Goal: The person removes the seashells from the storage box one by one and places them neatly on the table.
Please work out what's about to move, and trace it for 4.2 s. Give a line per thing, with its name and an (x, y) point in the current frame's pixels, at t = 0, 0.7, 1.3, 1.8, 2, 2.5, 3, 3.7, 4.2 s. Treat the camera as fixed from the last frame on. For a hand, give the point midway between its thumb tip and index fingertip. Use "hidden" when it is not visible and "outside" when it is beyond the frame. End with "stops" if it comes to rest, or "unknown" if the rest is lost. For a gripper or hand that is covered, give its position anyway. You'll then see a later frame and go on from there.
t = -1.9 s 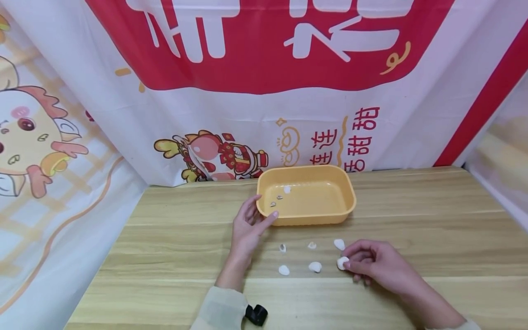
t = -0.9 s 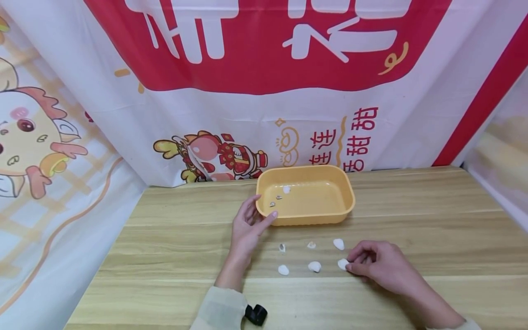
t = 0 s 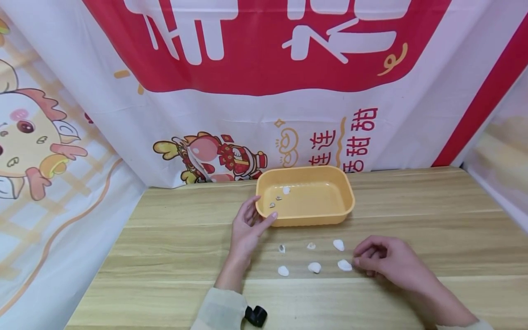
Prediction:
right hand: (349, 258) (346, 240) (301, 204) (274, 199) (271, 203) stops

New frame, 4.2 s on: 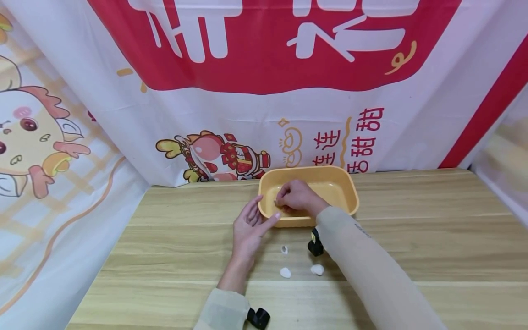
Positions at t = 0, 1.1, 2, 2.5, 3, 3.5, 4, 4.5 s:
small gray spiral seashell: (277, 204) (290, 180) (314, 213) (317, 249) (310, 278) (289, 297) (286, 297) (285, 296)
right hand: (273, 203) (287, 181) (314, 213) (318, 249) (309, 279) (288, 295) (282, 295) (283, 295)

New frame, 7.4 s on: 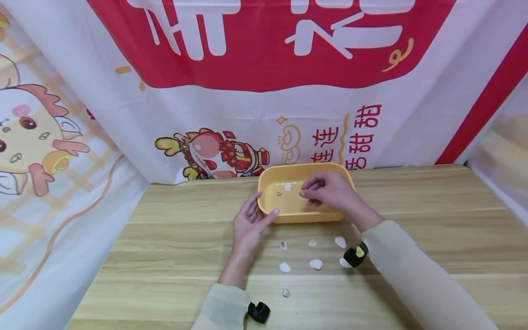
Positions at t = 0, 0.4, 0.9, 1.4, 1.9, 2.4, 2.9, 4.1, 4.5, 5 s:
right hand: (299, 193) (287, 187) (285, 187) (285, 188) (286, 189) (286, 189) (287, 190) (283, 189) (281, 187) (290, 180)

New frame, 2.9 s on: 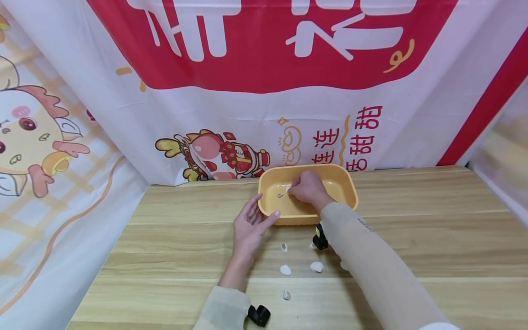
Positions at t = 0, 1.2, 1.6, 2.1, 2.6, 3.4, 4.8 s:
white clam seashell: (289, 189) (286, 189) (286, 186) (294, 181) (311, 197) (321, 240) (321, 292)
right hand: (287, 192) (284, 190) (281, 188) (290, 181) (307, 199) (319, 242) (315, 293)

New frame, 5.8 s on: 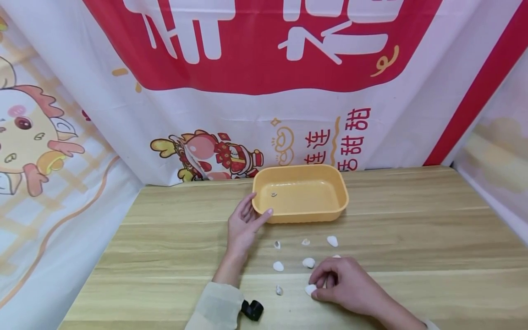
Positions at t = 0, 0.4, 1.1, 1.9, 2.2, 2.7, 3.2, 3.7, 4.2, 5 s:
tiny gray-white seashell: (274, 194) (274, 194) (274, 194) (274, 194) (274, 194) (273, 195) (274, 196) (274, 193) (280, 196) (311, 225)
right hand: (306, 289) (307, 288) (308, 262) (281, 205) (273, 196) (270, 196) (270, 196) (269, 196) (276, 195) (309, 224)

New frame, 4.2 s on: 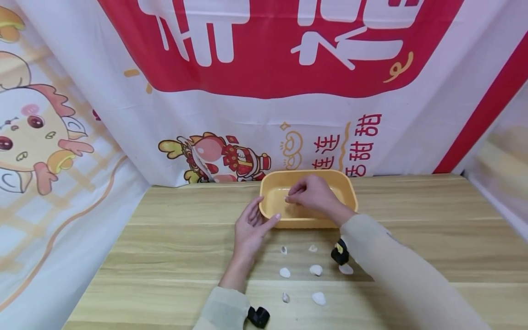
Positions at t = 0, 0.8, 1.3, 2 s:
tiny gray-white seashell: (288, 200) (320, 231) (337, 266) (349, 290)
right hand: (284, 199) (318, 230) (332, 266) (345, 289)

